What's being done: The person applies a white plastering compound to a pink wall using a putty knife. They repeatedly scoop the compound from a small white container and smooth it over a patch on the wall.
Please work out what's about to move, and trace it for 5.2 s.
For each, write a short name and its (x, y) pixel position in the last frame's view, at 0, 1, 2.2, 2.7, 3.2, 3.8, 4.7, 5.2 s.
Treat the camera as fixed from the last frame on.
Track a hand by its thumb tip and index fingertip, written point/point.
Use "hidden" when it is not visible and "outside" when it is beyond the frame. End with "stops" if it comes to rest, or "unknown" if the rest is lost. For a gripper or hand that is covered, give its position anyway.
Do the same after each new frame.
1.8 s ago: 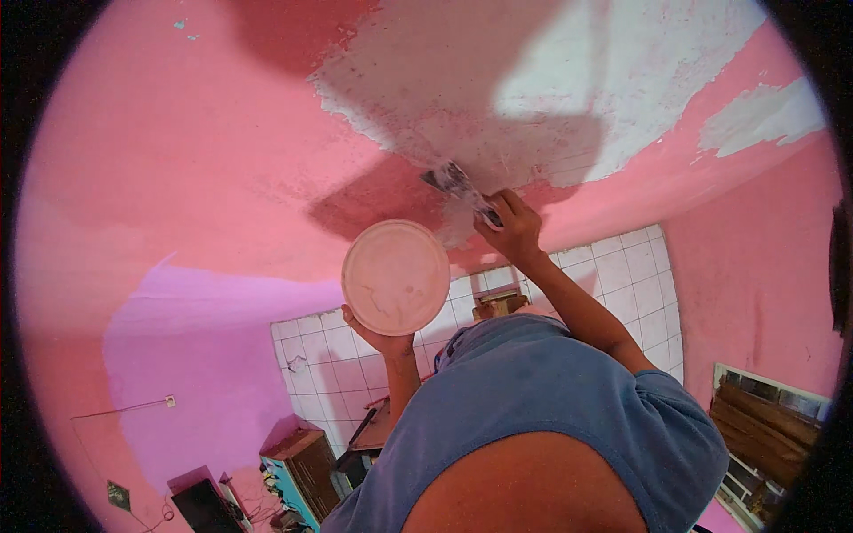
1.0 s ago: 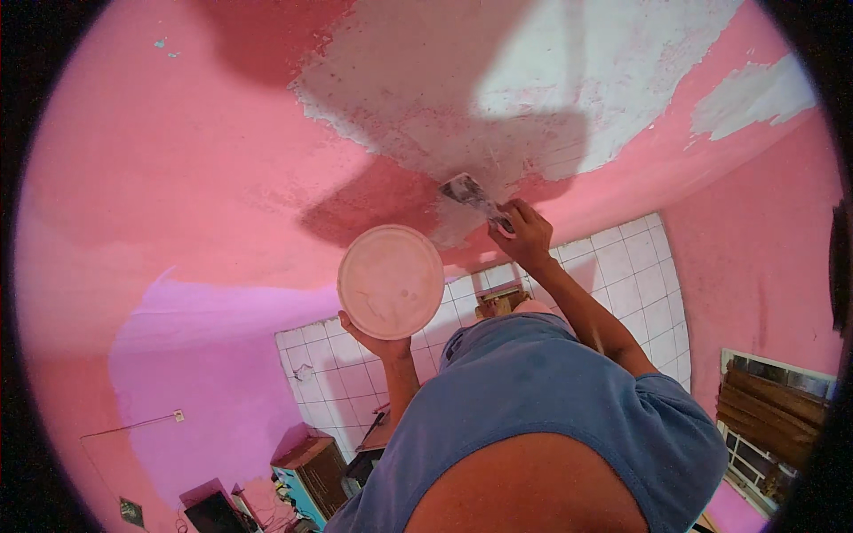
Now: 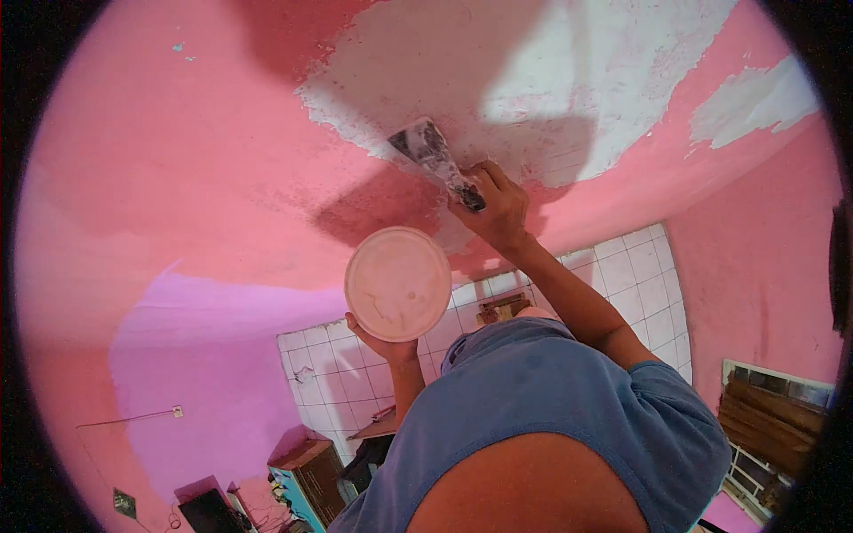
round white plastic lid: (399, 284) (406, 272) (462, 264) (478, 278) (491, 280) (445, 285) (441, 278) (450, 278)
metal putty knife with black handle: (441, 165) (532, 212) (693, 199) (701, 318) (590, 229) (496, 175) (474, 181) (558, 217)
left hand: (355, 317)/(360, 287) (377, 306)/(367, 276) (407, 260)/(430, 242) (418, 250)/(448, 242) (440, 256)/(468, 246) (385, 291)/(413, 267) (381, 287)/(407, 262) (394, 287)/(413, 261)
right hand: (459, 195)/(468, 175) (536, 233)/(539, 222) (670, 207)/(683, 196) (684, 321)/(695, 315) (586, 247)/(603, 232) (511, 201)/(523, 180) (492, 206)/(501, 186) (557, 247)/(567, 224)

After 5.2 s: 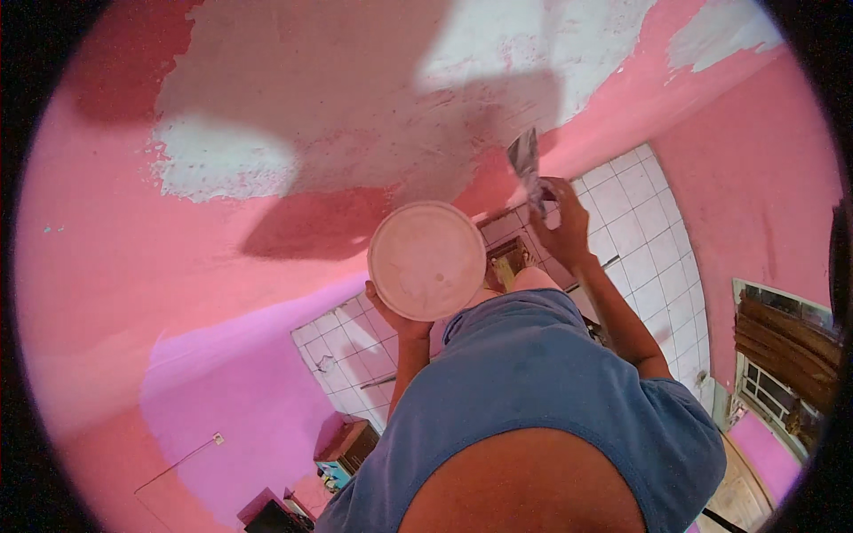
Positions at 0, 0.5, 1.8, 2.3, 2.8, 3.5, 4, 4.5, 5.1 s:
round white plastic lid: (426, 260) (500, 226) (549, 212) (548, 212) (549, 213) (509, 219) (504, 212) (503, 216) (488, 232)
metal putty knife with black handle: (530, 173) (601, 216) (653, 212) (637, 239) (610, 252) (561, 186) (531, 140) stops
left hand: (369, 285)/(385, 250) (427, 222)/(471, 195) (479, 196)/(529, 179) (480, 189)/(531, 173) (491, 187)/(540, 172) (449, 211)/(486, 187) (458, 202)/(487, 182) (455, 208)/(487, 189) (447, 241)/(474, 203)
right hand: (535, 206)/(542, 181) (643, 235)/(626, 208) (698, 227)/(680, 203) (677, 250)/(659, 229) (643, 265)/(629, 242) (594, 198)/(585, 179) (550, 141)/(553, 139) stops

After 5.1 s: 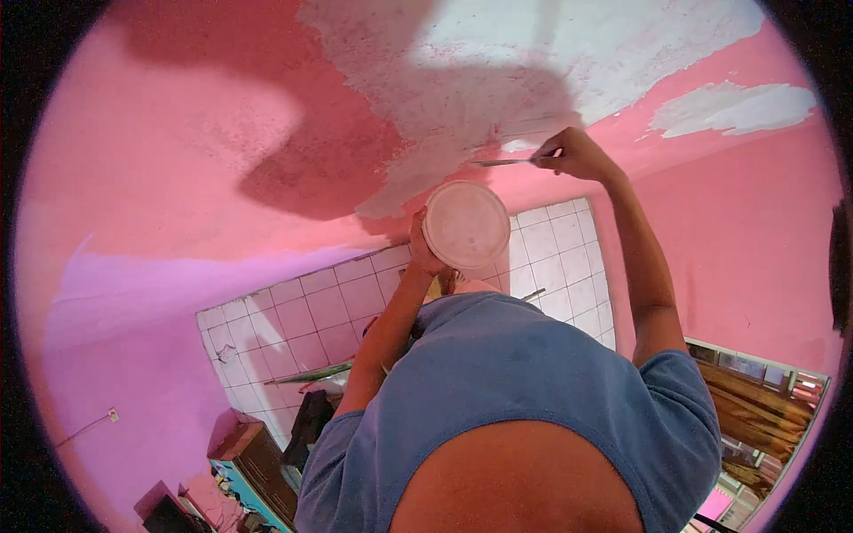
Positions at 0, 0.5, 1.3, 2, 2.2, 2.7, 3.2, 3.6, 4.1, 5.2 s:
round white plastic lid: (467, 225) (463, 229) (459, 235) (459, 241) (460, 237) (481, 231) (495, 226) stops
metal putty knife with black handle: (518, 160) (523, 156) (532, 146) (538, 155) (522, 150) (554, 210) (563, 212) (555, 231) (566, 230) (553, 204)
left hand: (426, 226)/(458, 197) (421, 212)/(453, 204) (419, 237)/(449, 208) (418, 248)/(445, 216) (424, 230)/(443, 209) (471, 251)/(461, 198) (460, 210)/(487, 191) (448, 187)/(479, 185) (456, 180)/(486, 186) (452, 193)/(481, 192)
right hand: (539, 158)/(539, 157) (545, 156)/(542, 153) (551, 153)/(547, 148) (557, 157)/(552, 155) (546, 154)/(540, 149) (582, 215)/(573, 199) (593, 210)/(581, 197) (583, 230)/(574, 217) (594, 227)/(584, 215) (575, 210)/(574, 203)

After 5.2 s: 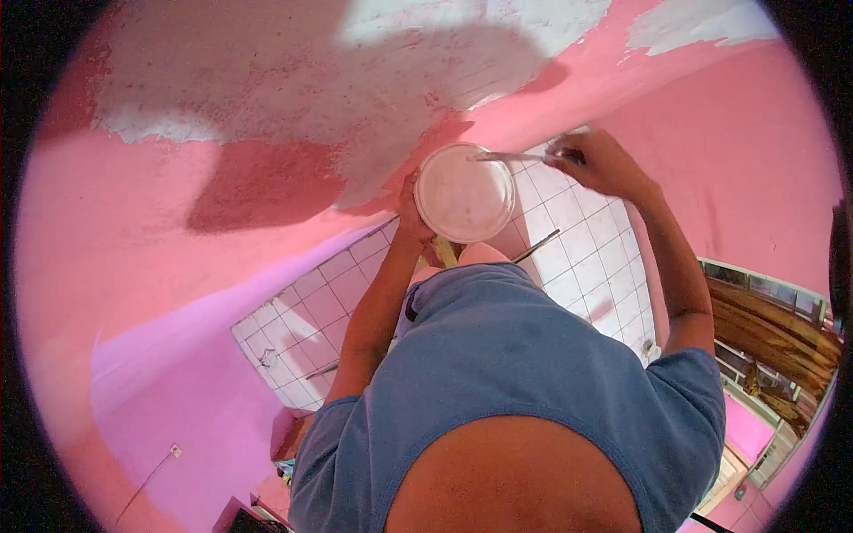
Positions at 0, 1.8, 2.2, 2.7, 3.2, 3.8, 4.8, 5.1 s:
metal putty knife with black handle: (528, 157) (500, 73) (500, 72) (503, 66) (511, 50) (549, 26) (551, 22) (464, 46)
left hand: (416, 169)/(450, 157) (402, 172)/(437, 154) (411, 188)/(438, 159) (401, 177)/(437, 161) (406, 176)/(440, 162) (407, 173)/(441, 160) (408, 184)/(434, 162) (416, 191)/(438, 163)
right hand: (553, 160)/(552, 151) (524, 65)/(533, 58) (523, 62)/(535, 57) (526, 65)/(536, 59) (542, 46)/(549, 38) (574, 26)/(583, 16) (582, 27)/(591, 23) (509, 37)/(523, 25)

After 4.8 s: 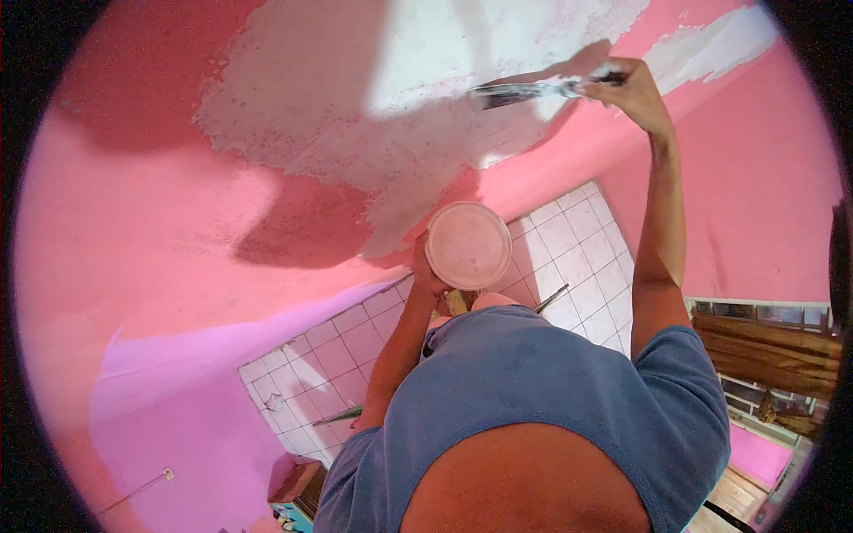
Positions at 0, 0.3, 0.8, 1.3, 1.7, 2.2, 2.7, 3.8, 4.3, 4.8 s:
round white plastic lid: (468, 245) (471, 245) (469, 245) (471, 243) (468, 245) (471, 244) (470, 245) (458, 246) (444, 247) (440, 252)
metal putty knife with black handle: (549, 88) (480, 113) (486, 109) (487, 112) (470, 127) (460, 120) (451, 120) (509, 164) (473, 171) (484, 155)
left hand: (429, 237)/(451, 217) (437, 242)/(455, 217) (451, 264)/(458, 221) (437, 236)/(458, 215) (444, 246)/(457, 218) (431, 234)/(456, 213) (436, 243)/(462, 217) (417, 248)/(440, 222) (411, 260)/(417, 228) (413, 262)/(417, 232)
right hand: (574, 90)/(582, 85) (516, 105)/(527, 92) (522, 97)/(533, 90) (519, 105)/(536, 100) (506, 110)/(520, 104) (498, 111)/(511, 101) (493, 111)/(507, 104) (546, 165)/(546, 160) (504, 173)/(505, 161) (517, 150)/(519, 138)

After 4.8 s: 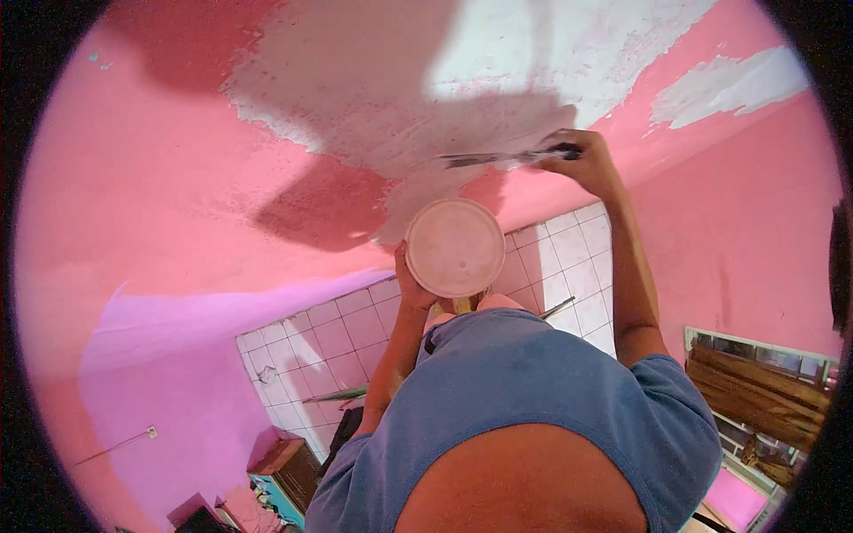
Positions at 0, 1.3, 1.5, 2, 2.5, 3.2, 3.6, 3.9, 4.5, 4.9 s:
round white plastic lid: (454, 247) (446, 256) (443, 258) (446, 255) (515, 224) (549, 219) (545, 216) (553, 213) stops
metal putty knife with black handle: (512, 157) (458, 166) (516, 154) (525, 182) (558, 256) (592, 298) (620, 306) (584, 278) (597, 277) (627, 307)
left hand: (427, 253)/(434, 224) (426, 262)/(421, 233) (403, 265)/(416, 236) (400, 256)/(420, 233) (474, 214)/(494, 201) (501, 195)/(529, 191) (499, 193)/(527, 189) (507, 194)/(534, 188) (519, 191)/(541, 187) (516, 191)/(540, 187)
right hand: (545, 157)/(548, 146) (489, 171)/(496, 156) (538, 161)/(543, 152) (556, 191)/(552, 182) (579, 292)/(579, 270) (615, 324)/(606, 321) (637, 331)/(627, 329) (605, 309)/(594, 308) (613, 318)/(620, 299) (635, 337)/(637, 325)

